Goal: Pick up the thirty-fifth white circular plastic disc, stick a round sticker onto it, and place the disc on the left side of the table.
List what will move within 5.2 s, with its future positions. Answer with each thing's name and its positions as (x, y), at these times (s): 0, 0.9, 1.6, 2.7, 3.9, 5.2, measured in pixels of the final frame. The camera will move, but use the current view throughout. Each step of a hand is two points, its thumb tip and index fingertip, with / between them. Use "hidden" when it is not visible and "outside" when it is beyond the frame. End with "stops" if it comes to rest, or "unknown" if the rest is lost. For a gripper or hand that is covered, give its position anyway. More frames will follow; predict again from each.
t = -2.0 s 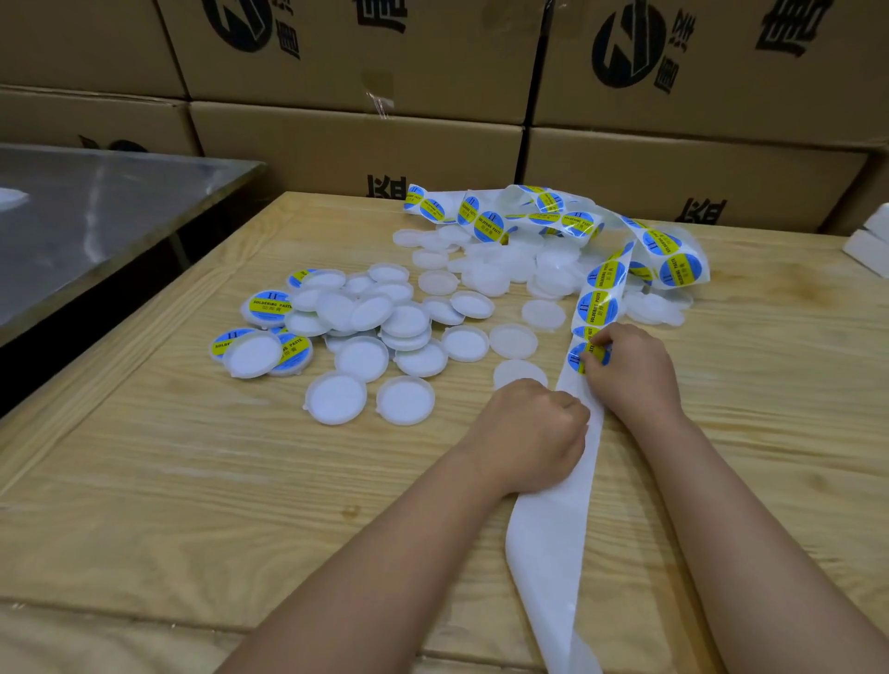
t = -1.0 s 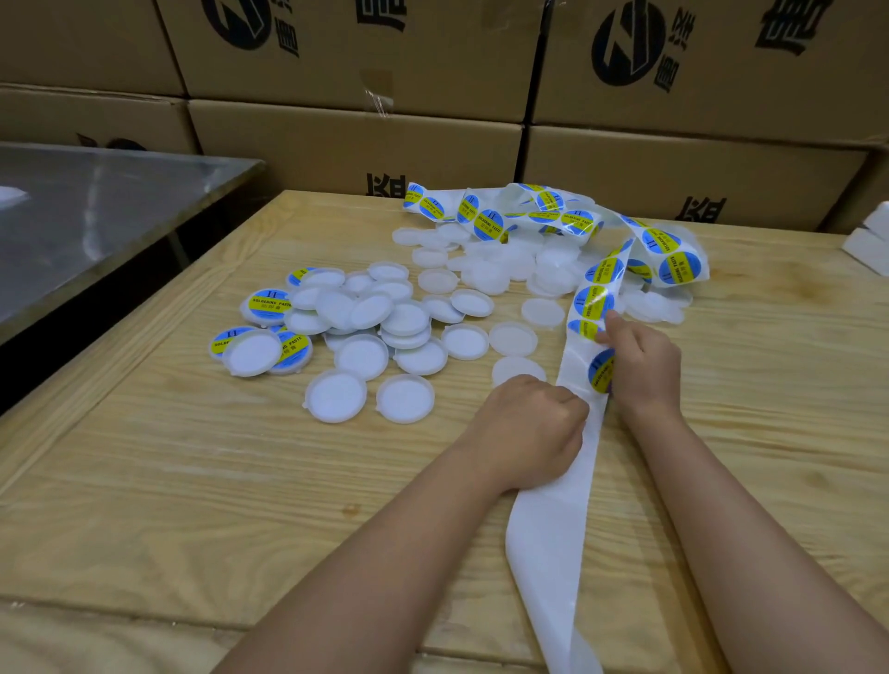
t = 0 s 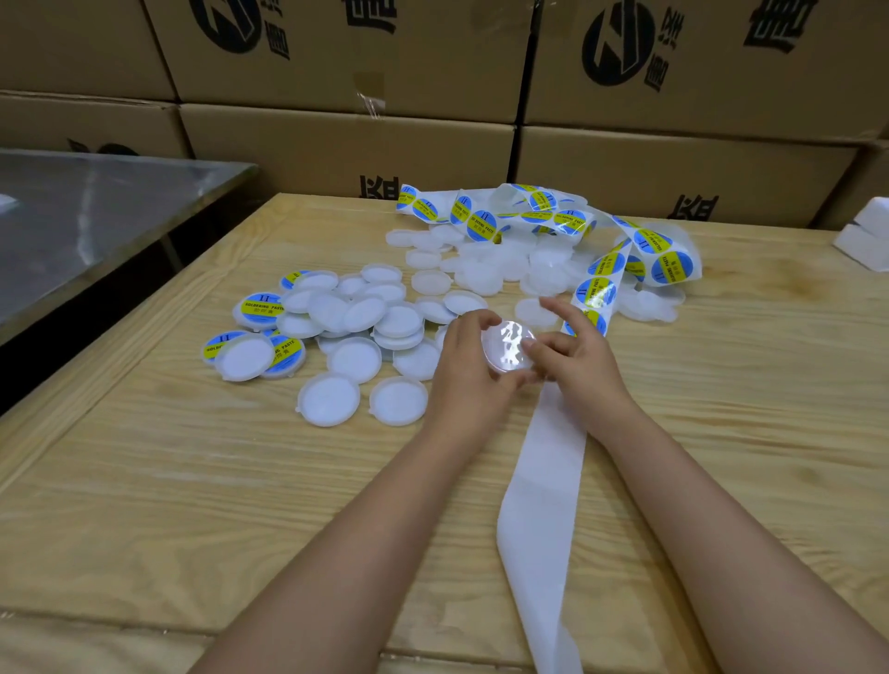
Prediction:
white plastic disc: (508, 346) (512, 337) (511, 340) (513, 346) (517, 341) (462, 336)
round blue and yellow sticker: (539, 283) (549, 271) (520, 338) (514, 346) (518, 339) hidden
left hand: (537, 367)/(502, 319) (485, 324)/(512, 332) (486, 335)/(509, 337) (490, 338)/(512, 343) (487, 331)/(510, 334) (441, 342)/(446, 352)
right hand: (525, 343)/(538, 299) (528, 331)/(547, 285) (540, 330)/(532, 326) (525, 334)/(525, 342) (497, 324)/(533, 324) (583, 333)/(589, 365)

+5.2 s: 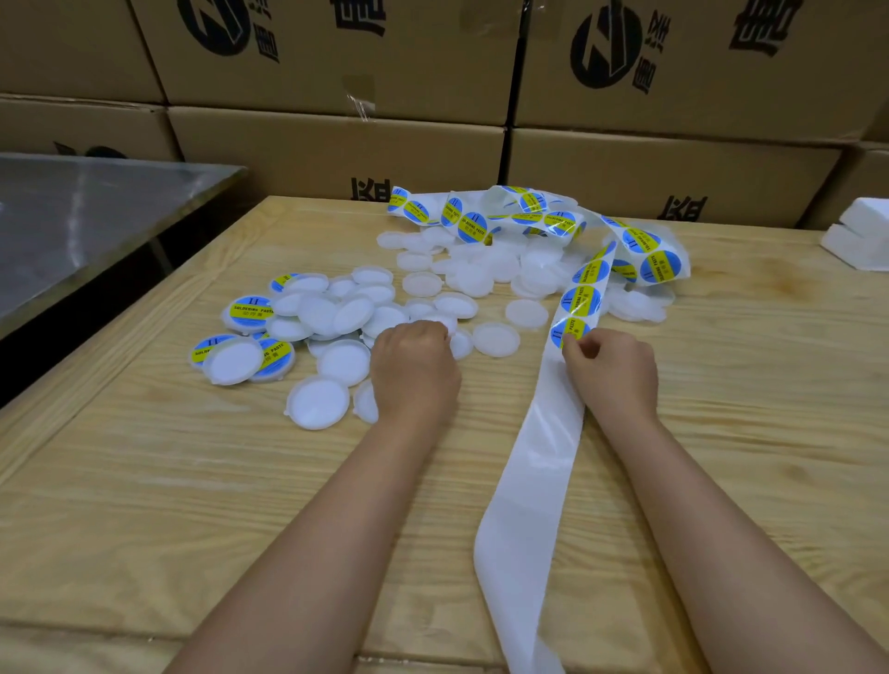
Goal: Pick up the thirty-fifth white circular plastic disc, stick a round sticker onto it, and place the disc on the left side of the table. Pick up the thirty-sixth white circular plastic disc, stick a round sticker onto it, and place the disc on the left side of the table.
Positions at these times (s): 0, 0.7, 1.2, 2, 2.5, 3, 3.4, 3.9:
round blue and yellow sticker: (568, 332) (563, 350) (559, 358) (559, 371) (584, 368) (564, 287) (543, 282) (528, 314)
long white sticker backing strip: (553, 417) (563, 423) (563, 421) (555, 421) (526, 415) stops
left hand: (431, 344)/(436, 354) (523, 407)/(549, 404) (526, 414)/(541, 420) (528, 412)/(538, 422) (506, 375)/(511, 331) (488, 333)/(494, 342) (477, 323)/(492, 324) (472, 329)/(481, 327)
right hand: (572, 334)/(579, 366) (577, 347)/(582, 331) (570, 349)/(569, 345) (566, 322)/(590, 366) (610, 303)/(585, 346) (532, 318)/(562, 294) (512, 334)/(538, 291) (543, 316)/(531, 312)

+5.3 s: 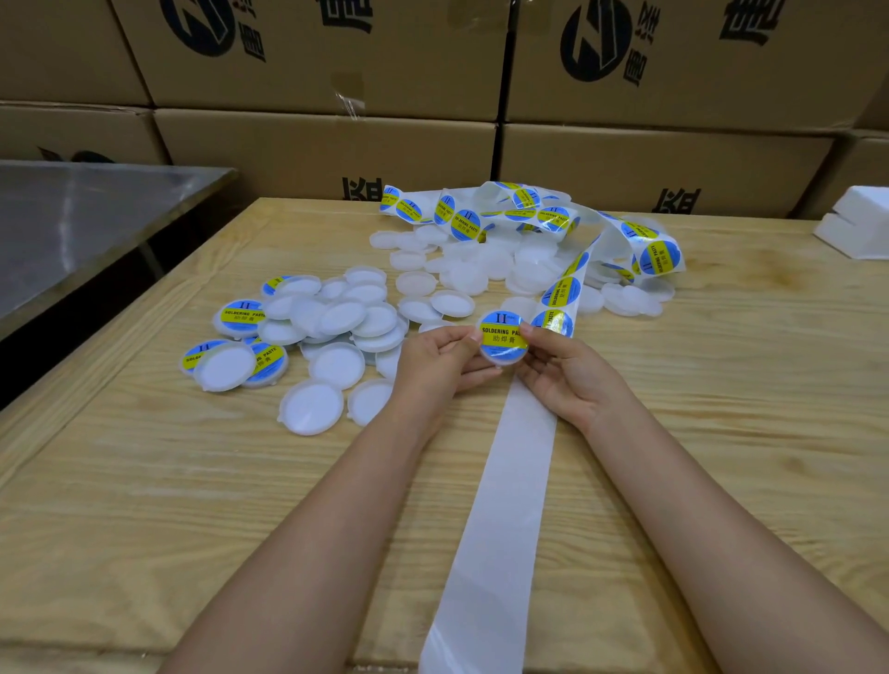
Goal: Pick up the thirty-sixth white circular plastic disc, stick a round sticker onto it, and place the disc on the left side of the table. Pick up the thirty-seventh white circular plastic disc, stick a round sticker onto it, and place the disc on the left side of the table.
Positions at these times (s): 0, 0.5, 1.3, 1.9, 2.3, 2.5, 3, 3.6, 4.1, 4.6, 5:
white plastic disc: (501, 338) (498, 337) (509, 340) (500, 330) (500, 340) (495, 337) (412, 322) (397, 326) stops
round blue and yellow sticker: (553, 324) (553, 324) (553, 324) hidden hidden hidden (557, 335) (556, 347) (559, 359) stops
long white sticker backing strip: (526, 424) (526, 424) (526, 424) (526, 424) (526, 424) (526, 424) (556, 412) (553, 409) (565, 415) stops
left hand: (479, 331)/(489, 332) (477, 333)/(485, 338) (488, 335)/(497, 339) (472, 328)/(485, 329) (470, 330)/(483, 330) (470, 327)/(478, 326) (413, 375)/(430, 356) (497, 353)/(502, 320) (550, 424)/(540, 423) stops
right hand: (514, 328)/(514, 321) (510, 329)/(518, 336) (522, 318)/(520, 323) (494, 333)/(508, 313) (525, 319)/(517, 324) (539, 321)/(548, 291) (547, 346)/(550, 349) (552, 344)/(559, 324) (568, 344)/(570, 330) (559, 351)/(564, 339) (560, 347)/(567, 338)

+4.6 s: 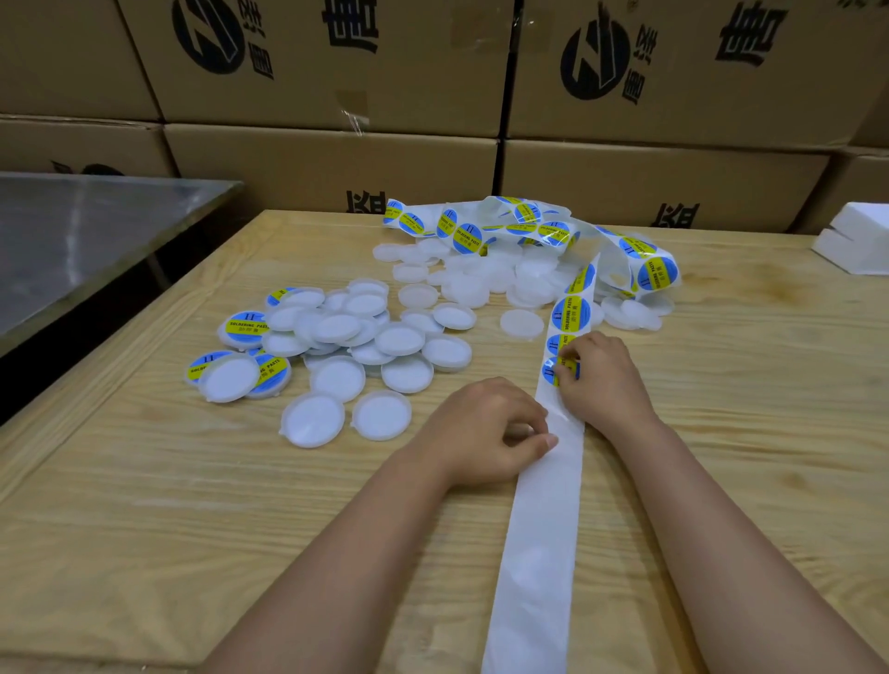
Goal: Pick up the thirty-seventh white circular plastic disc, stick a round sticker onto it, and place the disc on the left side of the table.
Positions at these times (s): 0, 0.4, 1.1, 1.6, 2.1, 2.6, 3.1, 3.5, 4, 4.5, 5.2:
white plastic disc: (522, 324) (522, 324) (522, 324) (522, 324) (512, 360) (486, 354) (495, 348) stops
round blue and yellow sticker: (558, 371) (559, 369) (567, 344) (558, 321) (559, 314) (543, 282) (523, 288) (518, 330) (501, 349) stops
long white sticker backing strip: (563, 431) (563, 431) (558, 423) (531, 434) stops
left hand: (549, 437)/(545, 439) (548, 435)/(544, 438) (539, 429)/(542, 429) (529, 370)/(526, 331) (519, 369)/(504, 355) (510, 373)/(491, 322) (469, 351)/(483, 337) (466, 347)/(480, 331) (470, 348)/(480, 339) (471, 351)/(480, 341) (473, 357)/(484, 346)
right hand: (559, 364)/(564, 353) (561, 360)/(567, 351) (593, 333)/(581, 337) (569, 330)/(574, 327) (567, 318)/(573, 322) (516, 340)/(542, 286) (508, 344)/(524, 301) (534, 323)/(524, 322) (516, 334)/(510, 337) (515, 337)/(507, 344) (514, 340)/(515, 348)

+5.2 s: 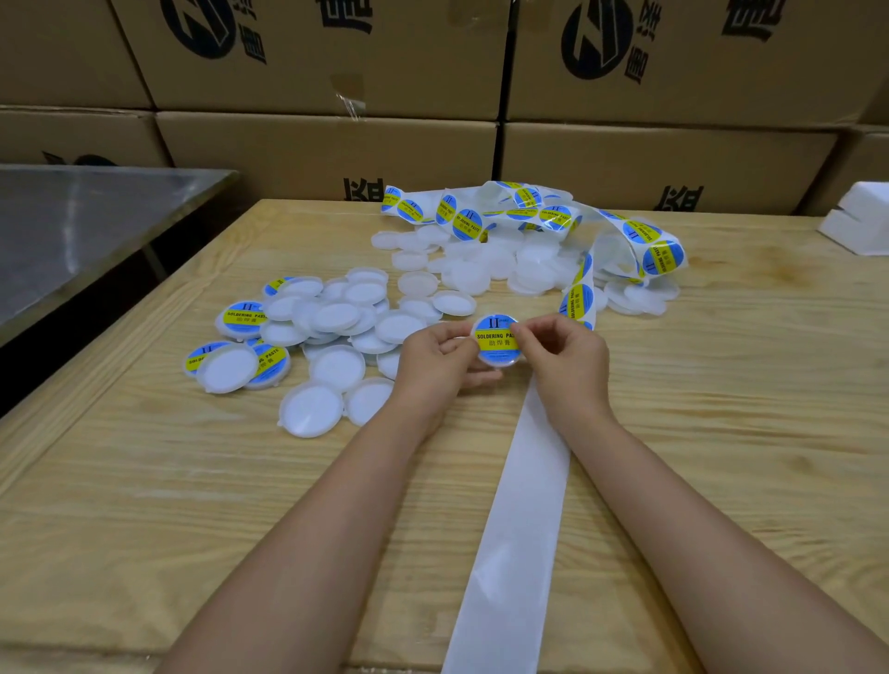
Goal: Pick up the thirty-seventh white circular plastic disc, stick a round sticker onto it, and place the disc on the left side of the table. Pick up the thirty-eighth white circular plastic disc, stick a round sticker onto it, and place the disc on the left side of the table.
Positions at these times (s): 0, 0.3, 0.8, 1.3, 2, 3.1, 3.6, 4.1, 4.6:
white plastic disc: (497, 339) (498, 339) (515, 343) (497, 334) (470, 316) (384, 309) stops
white plastic disc: hidden hidden hidden hidden hidden hidden (518, 284) (507, 310) (507, 347)
round blue and yellow sticker: (497, 339) (498, 339) (515, 343) (497, 334) (472, 317) hidden hidden hidden hidden
long white sticker backing strip: (539, 438) (539, 438) (539, 438) (539, 438) (539, 438) (592, 406) (588, 395) (586, 407) (580, 439)
left hand: (474, 344)/(485, 333) (477, 342)/(485, 333) (490, 341)/(498, 335) (469, 332)/(482, 323) (452, 315)/(456, 303) (578, 431)/(575, 381) (572, 417)/(585, 401) (571, 414)/(582, 402) (562, 409)/(578, 399)
right hand: (515, 326)/(517, 334) (516, 326)/(516, 325) (507, 319)/(534, 322) (496, 335)/(513, 316) (561, 312)/(565, 312) (578, 320)/(584, 319) (528, 295)/(524, 266) (490, 310)/(505, 300) (487, 324)/(511, 286)

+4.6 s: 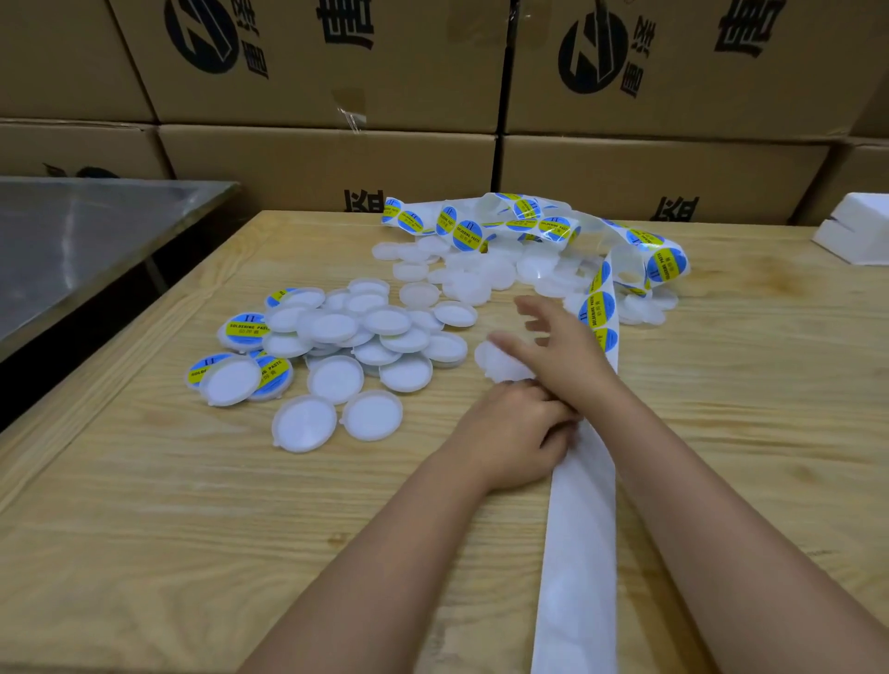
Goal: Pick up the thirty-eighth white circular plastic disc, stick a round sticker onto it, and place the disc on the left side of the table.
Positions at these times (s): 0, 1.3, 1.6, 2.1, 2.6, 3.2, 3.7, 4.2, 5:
round blue and yellow sticker: hidden (579, 362) (583, 362) (597, 380) (547, 317) (556, 277) (533, 284) (523, 342) (509, 351)
long white sticker backing strip: (586, 452) (584, 428) (586, 429) (589, 427) (557, 442) stops
left hand: (566, 421)/(581, 410) (569, 419)/(558, 426) (569, 420)/(561, 424) (567, 422)/(562, 421) (539, 392)/(536, 392) (501, 354)/(503, 350) (473, 337)/(490, 336) (474, 339)/(489, 339) (482, 337)/(498, 344)
right hand: (489, 336)/(513, 297) (585, 350)/(591, 344) (588, 351)/(593, 345) (590, 329)/(608, 364) (556, 322)/(562, 322) (535, 325)/(552, 289) (513, 339)/(528, 297) (539, 332)/(525, 328) (519, 337)/(514, 341)

